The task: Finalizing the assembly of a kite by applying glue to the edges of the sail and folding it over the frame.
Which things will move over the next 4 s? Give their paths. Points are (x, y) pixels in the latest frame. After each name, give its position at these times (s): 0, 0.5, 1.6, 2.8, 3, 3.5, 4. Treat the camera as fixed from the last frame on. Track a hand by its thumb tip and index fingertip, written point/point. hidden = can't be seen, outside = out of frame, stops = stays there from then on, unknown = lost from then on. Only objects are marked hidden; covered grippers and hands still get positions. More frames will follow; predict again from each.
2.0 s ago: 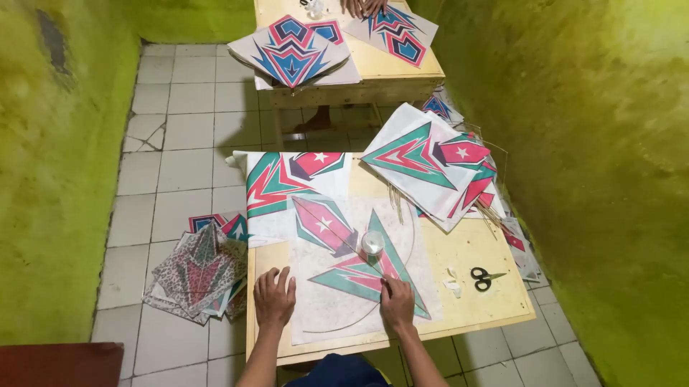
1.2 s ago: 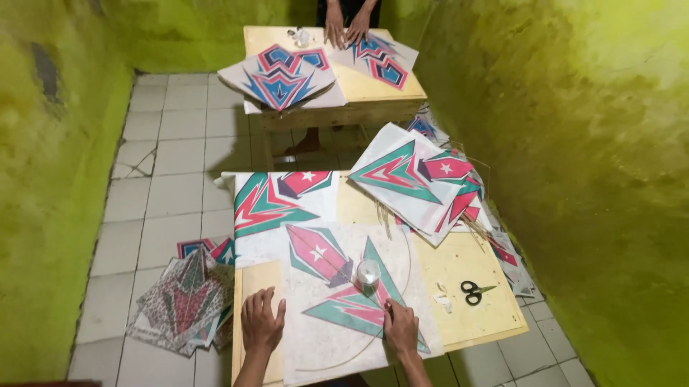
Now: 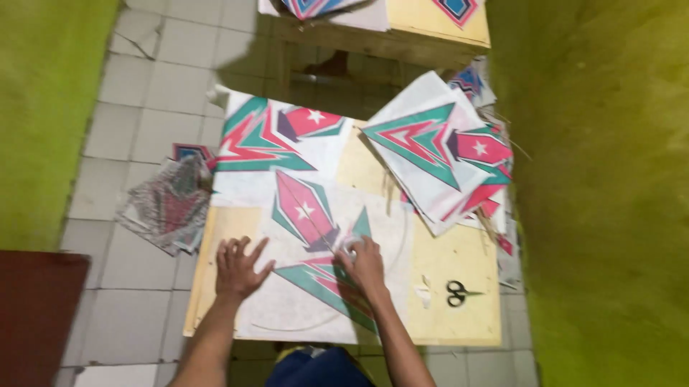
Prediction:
left hand: (274, 262)/(266, 240) (267, 257)/(263, 235) (255, 253)/(255, 238) stops
right hand: (338, 254)/(351, 250) (341, 242)/(354, 242) (264, 230)/(268, 213) (266, 233)/(266, 224) (266, 225)/(269, 206) (271, 257)/(271, 252) (349, 252)/(355, 247)

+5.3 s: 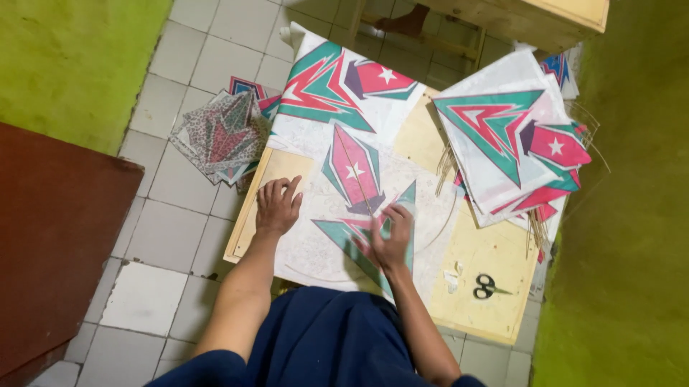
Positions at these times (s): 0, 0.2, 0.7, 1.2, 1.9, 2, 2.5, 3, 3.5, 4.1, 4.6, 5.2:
left hand: (300, 195)/(301, 179) (303, 198)/(302, 184) (303, 199)/(298, 184) (301, 197)/(297, 183) (303, 198)/(297, 183) (302, 198)/(298, 183) (294, 195)/(300, 186) (303, 202)/(305, 195) stops
right hand: (373, 218)/(383, 211) (344, 189)/(351, 186) (319, 167)/(326, 153) (319, 165)/(326, 149) (318, 160)/(328, 145) (317, 165)/(324, 152) (304, 198)/(310, 192) (394, 221)/(409, 216) (388, 216)/(400, 220) (340, 196)/(354, 181) (320, 163)/(328, 146) (318, 164)/(325, 148)

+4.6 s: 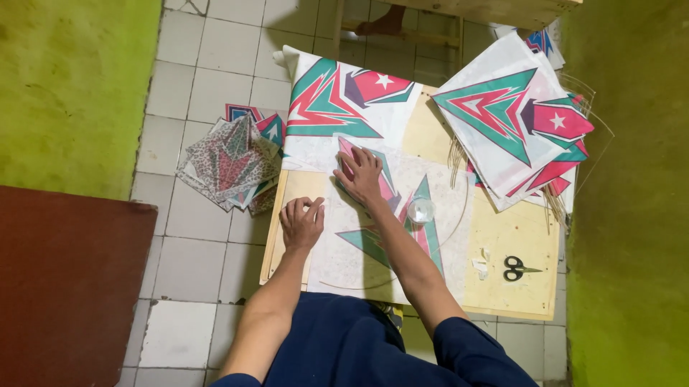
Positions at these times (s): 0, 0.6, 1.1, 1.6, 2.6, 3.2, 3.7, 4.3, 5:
right hand: (334, 171)/(339, 154) (333, 172)/(336, 156) (332, 186)/(333, 177) (400, 211)/(414, 210) (346, 175)/(357, 157) (328, 163)/(338, 142) (328, 160)/(337, 142) (329, 161)/(338, 144) (327, 155)/(337, 143)

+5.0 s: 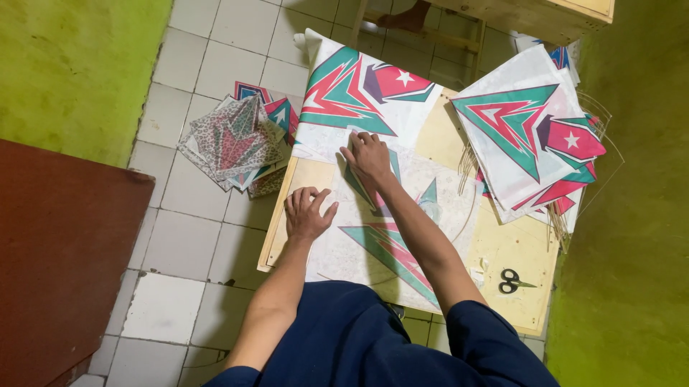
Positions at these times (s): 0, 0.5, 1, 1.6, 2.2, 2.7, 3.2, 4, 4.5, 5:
right hand: (340, 147)/(352, 135) (338, 155)/(346, 154) (339, 158)/(346, 147) (339, 167)/(349, 151) (335, 172)/(347, 161) (333, 164)/(345, 151) (342, 148)/(351, 136) (339, 152)/(351, 141) (326, 214)/(335, 201) (414, 222)/(446, 200)

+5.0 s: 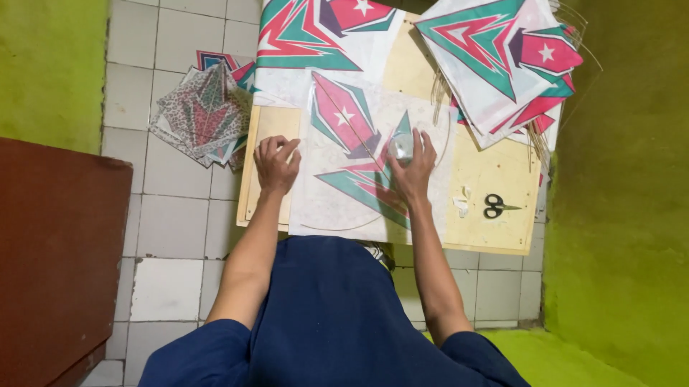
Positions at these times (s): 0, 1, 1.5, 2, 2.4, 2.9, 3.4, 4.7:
translucent kite with pink and teal star design: (369, 157) (372, 162) (365, 160) (331, 166) (319, 156) (319, 152) (323, 153) (342, 120)
clear tape roll: (403, 147) (489, 227) (480, 239) (479, 221) (463, 206) (450, 194) (451, 188) (436, 192)
left hand: (295, 152)/(298, 144) (411, 206)/(409, 200) (403, 201)/(402, 199) (337, 217)/(336, 217) (304, 204)/(302, 206) (305, 199)/(309, 195) (301, 190)/(307, 186) (350, 205)/(355, 198)
right hand: (387, 157)/(415, 128) (477, 229)/(504, 212) (472, 245)/(489, 224) (470, 228)/(485, 206) (454, 213)/(468, 190) (441, 198)/(458, 179) (440, 188)/(460, 175) (424, 190)/(432, 192)

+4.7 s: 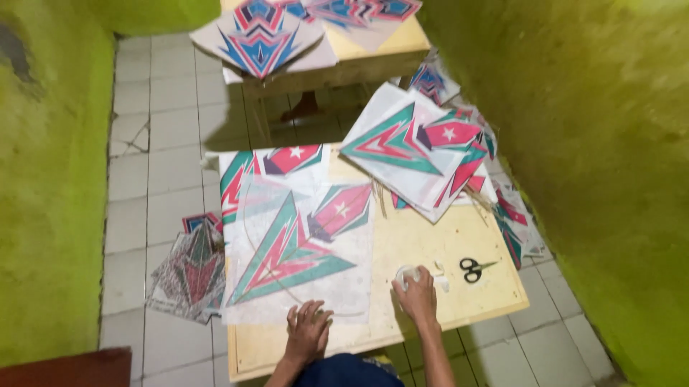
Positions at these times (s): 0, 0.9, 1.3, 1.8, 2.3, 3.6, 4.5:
clear tape roll: (408, 278) (410, 271) (414, 261) (416, 261) (419, 263) (413, 262) (413, 262)
left hand: (329, 323)/(331, 314) (346, 316)/(343, 300) (353, 316)/(337, 296) (345, 313)/(327, 296) (336, 309)/(314, 295) (340, 307)/(308, 296) (354, 310)/(314, 295)
right hand: (395, 282)/(405, 279) (401, 277)/(406, 269) (405, 271)/(409, 266) (407, 271)/(411, 262) (414, 271)/(421, 258) (368, 302)/(363, 285) (368, 316)/(363, 308)

